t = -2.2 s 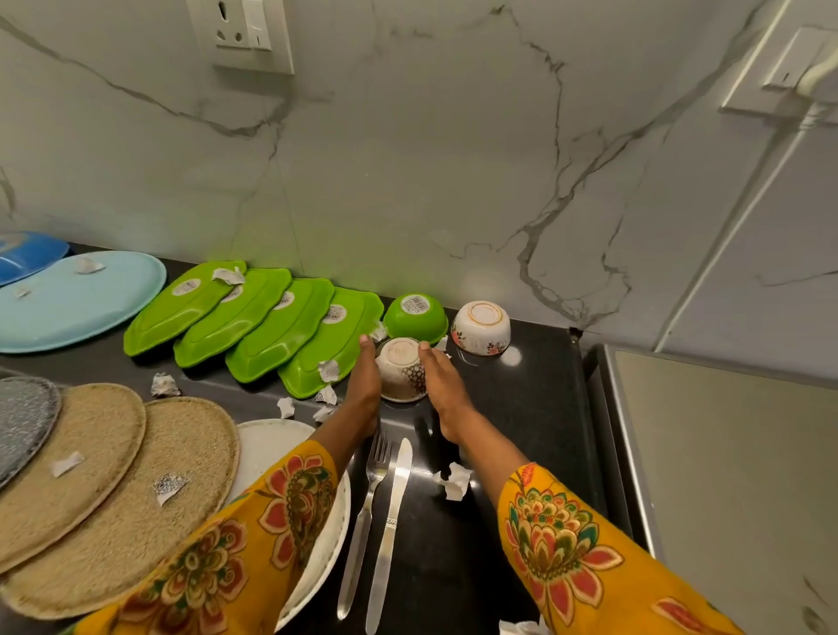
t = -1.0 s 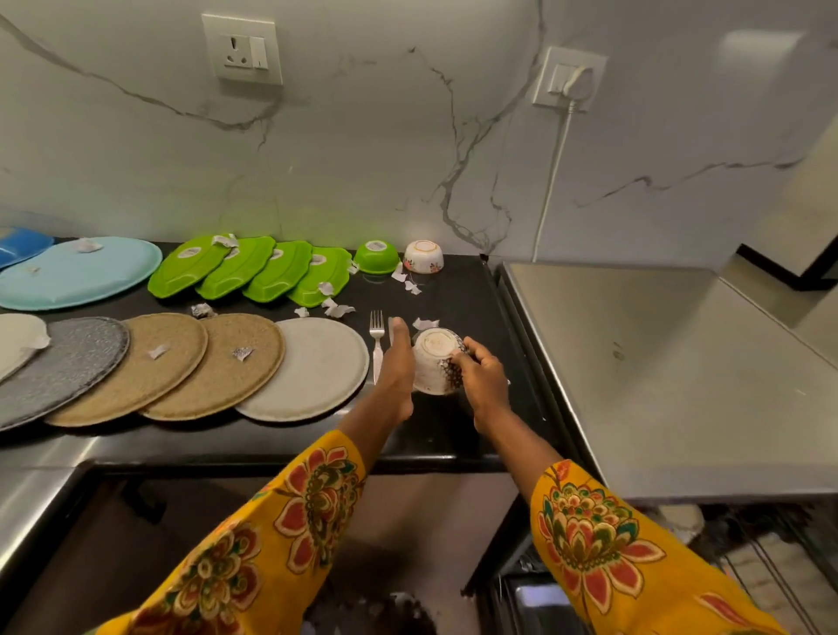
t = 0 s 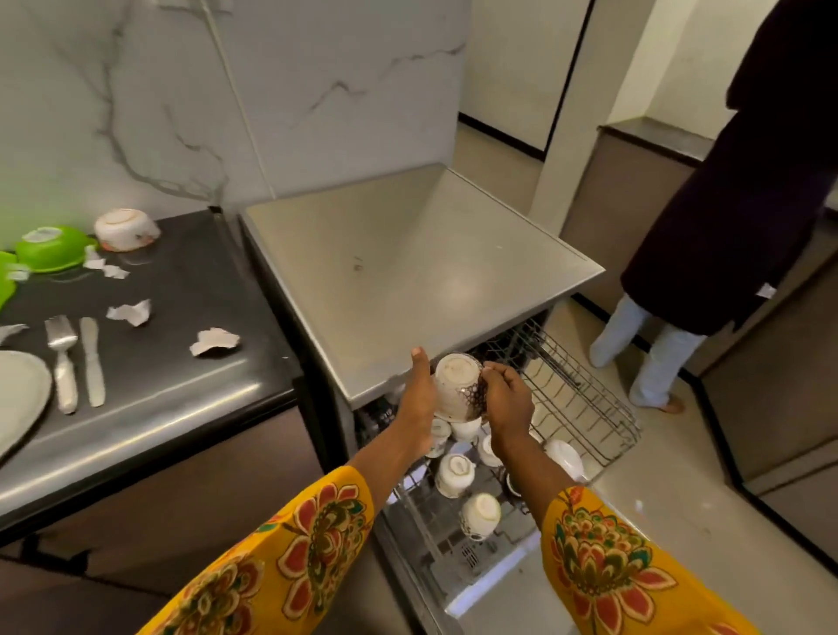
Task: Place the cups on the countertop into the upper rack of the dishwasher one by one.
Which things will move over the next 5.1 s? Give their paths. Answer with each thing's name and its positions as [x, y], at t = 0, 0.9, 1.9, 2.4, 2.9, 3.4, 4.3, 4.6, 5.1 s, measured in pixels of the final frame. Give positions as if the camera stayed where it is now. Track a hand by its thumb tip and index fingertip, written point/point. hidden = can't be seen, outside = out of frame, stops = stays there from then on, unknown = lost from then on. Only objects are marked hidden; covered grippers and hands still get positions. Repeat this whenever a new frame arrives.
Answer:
white bowl with dark pattern: [458, 386] [527, 406] [523, 422] stops
left hand: [421, 352]/[468, 372] [509, 364]/[510, 384] [505, 376]/[510, 398] [494, 382]/[504, 404] [412, 404]/[432, 415] [206, 442]/[265, 437] outside/[56, 276] [31, 238]/[89, 243] [63, 208]/[110, 210]
right hand: [488, 371]/[482, 365] [556, 378]/[540, 395] [549, 391]/[531, 407] [557, 392]/[537, 404] [466, 405]/[457, 419] [264, 429]/[259, 462] [109, 248]/[128, 261] [131, 226]/[145, 237] [121, 204]/[123, 213]

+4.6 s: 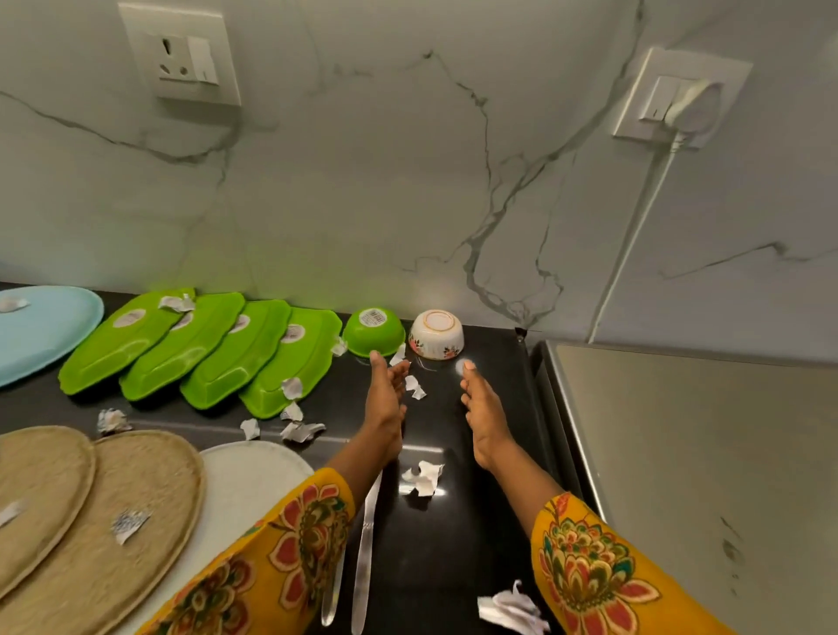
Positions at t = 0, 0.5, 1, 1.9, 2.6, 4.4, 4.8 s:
white floral bowl with orange ring: [436, 335] [436, 334] [442, 356] [454, 600] outside outside outside
left hand: [378, 353]/[413, 361] [407, 311]/[442, 325] [409, 326]/[423, 348] [380, 573]/[406, 565] outside outside unknown
right hand: [463, 365]/[461, 367] [453, 318]/[445, 321] [466, 344]/[461, 341] [506, 616]/[491, 596] outside outside outside

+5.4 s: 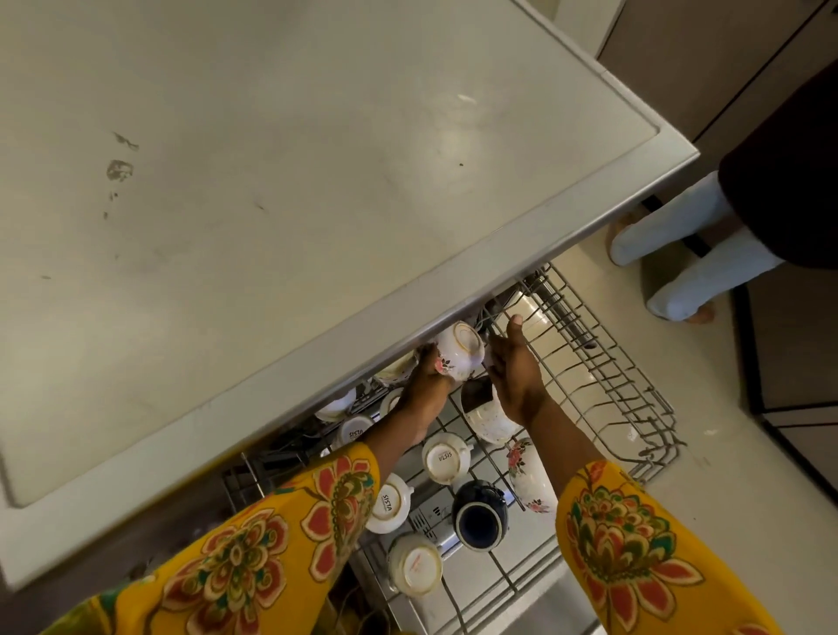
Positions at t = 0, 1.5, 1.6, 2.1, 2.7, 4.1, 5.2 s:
left hand: [461, 371]/[448, 339] outside outside unknown
right hand: [516, 320]/[484, 332] outside outside outside outside outside outside

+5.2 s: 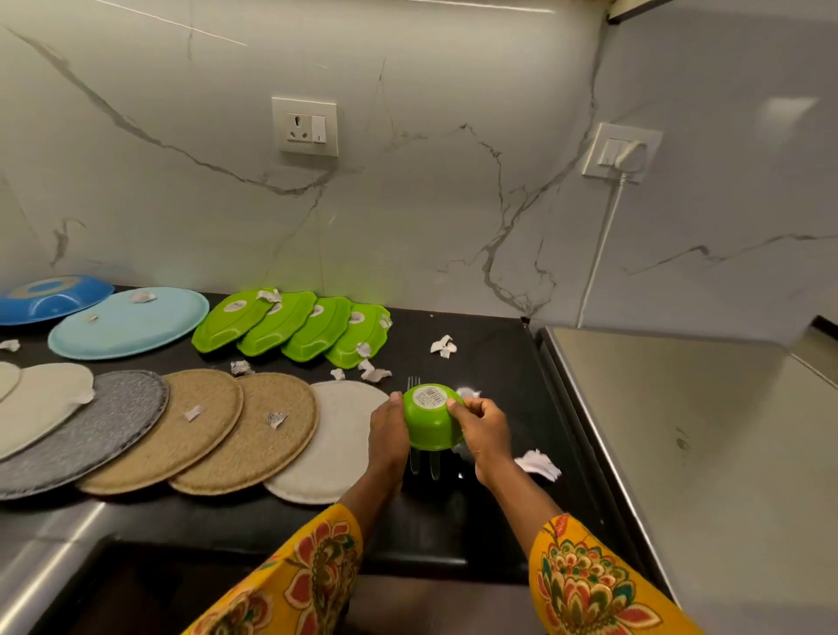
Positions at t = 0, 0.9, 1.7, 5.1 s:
small green bowl: [432, 416] outside outside outside
left hand: [398, 391]/[415, 402] [601, 602]/[630, 613] outside outside
right hand: [447, 400]/[456, 402] outside outside outside

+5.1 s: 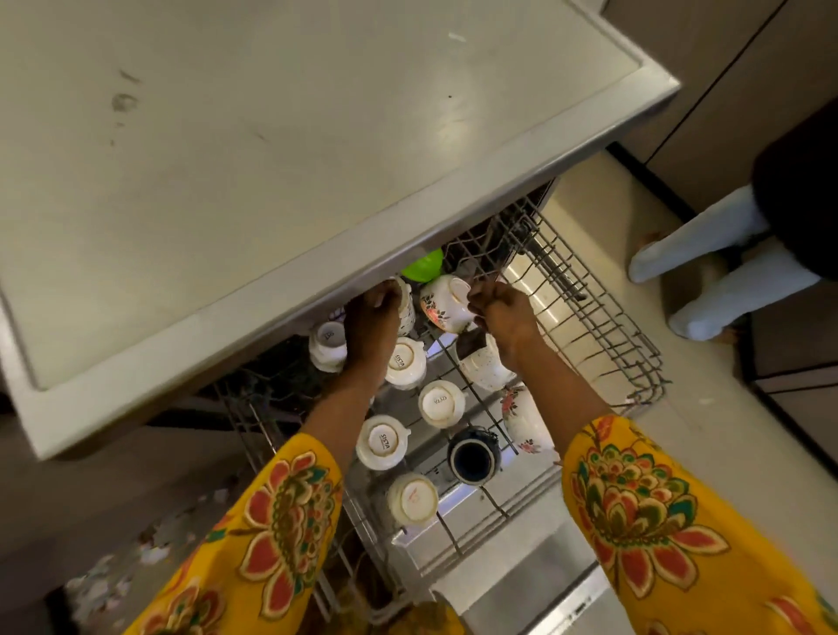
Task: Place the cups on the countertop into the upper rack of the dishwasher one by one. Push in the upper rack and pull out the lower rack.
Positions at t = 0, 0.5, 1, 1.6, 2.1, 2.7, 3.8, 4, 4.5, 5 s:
upper dishwasher rack: [452, 386] [452, 386] [452, 386] [445, 392] [443, 385] [445, 382] [420, 335] [409, 314] [399, 310] [397, 309]
left hand: [398, 292]/[404, 289] [404, 417]/[423, 427] [472, 531]/[506, 554] [433, 544]/[447, 530] [456, 548]/[447, 529] [452, 546]/[454, 534] [407, 470]/[405, 462] [389, 430]/[385, 427] [362, 393]/[353, 390] [342, 350]/[343, 351]
right hand: [475, 302]/[470, 299] [530, 399]/[524, 409] [579, 469]/[574, 472] [550, 473]/[546, 469] [544, 470]/[548, 459] [540, 464]/[551, 459] [498, 405]/[492, 397] [477, 377]/[475, 369] [446, 339]/[439, 336] [433, 318]/[426, 315]

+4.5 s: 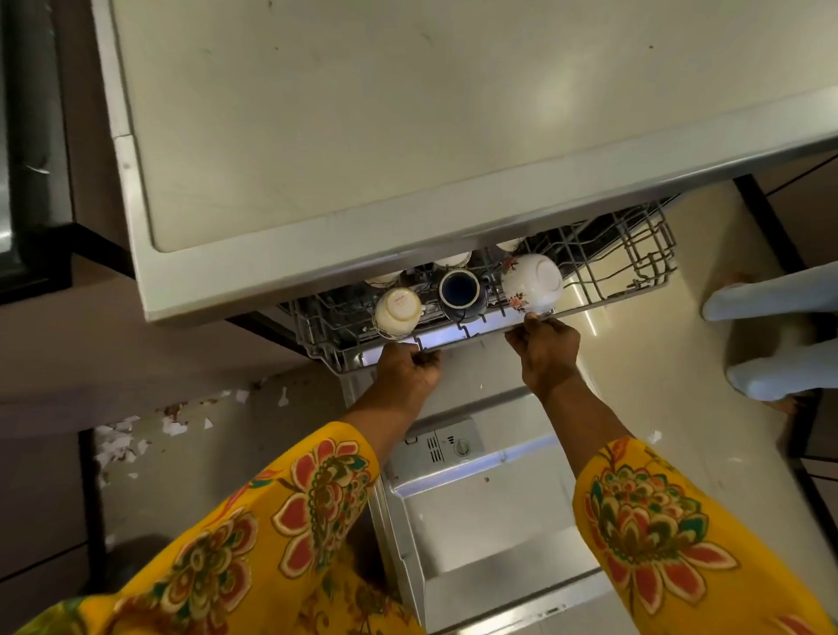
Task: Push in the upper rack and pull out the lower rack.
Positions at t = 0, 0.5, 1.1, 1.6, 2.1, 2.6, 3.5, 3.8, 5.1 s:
upper dishwasher rack: [478, 275] [474, 274] [473, 269] [461, 263] [463, 249] [462, 235] [437, 211] stops
lower dishwasher rack: hidden hidden hidden [454, 299] [454, 299] [454, 299] [445, 278] [446, 290] [472, 374]
left hand: [420, 348]/[415, 341] [412, 299]/[414, 300] [407, 292]/[413, 292] [395, 280]/[400, 274] [411, 279]/[409, 277] [405, 281]/[410, 284] [431, 310]/[432, 289] [443, 331]/[442, 327] [489, 476]/[485, 466]
right hand: [520, 320]/[516, 315] [515, 294]/[508, 289] [508, 274]/[510, 270] [495, 250]/[504, 249] [502, 254]/[508, 250] [503, 247]/[504, 254] [459, 321]/[460, 284] [464, 335]/[458, 305] [521, 464]/[512, 455]

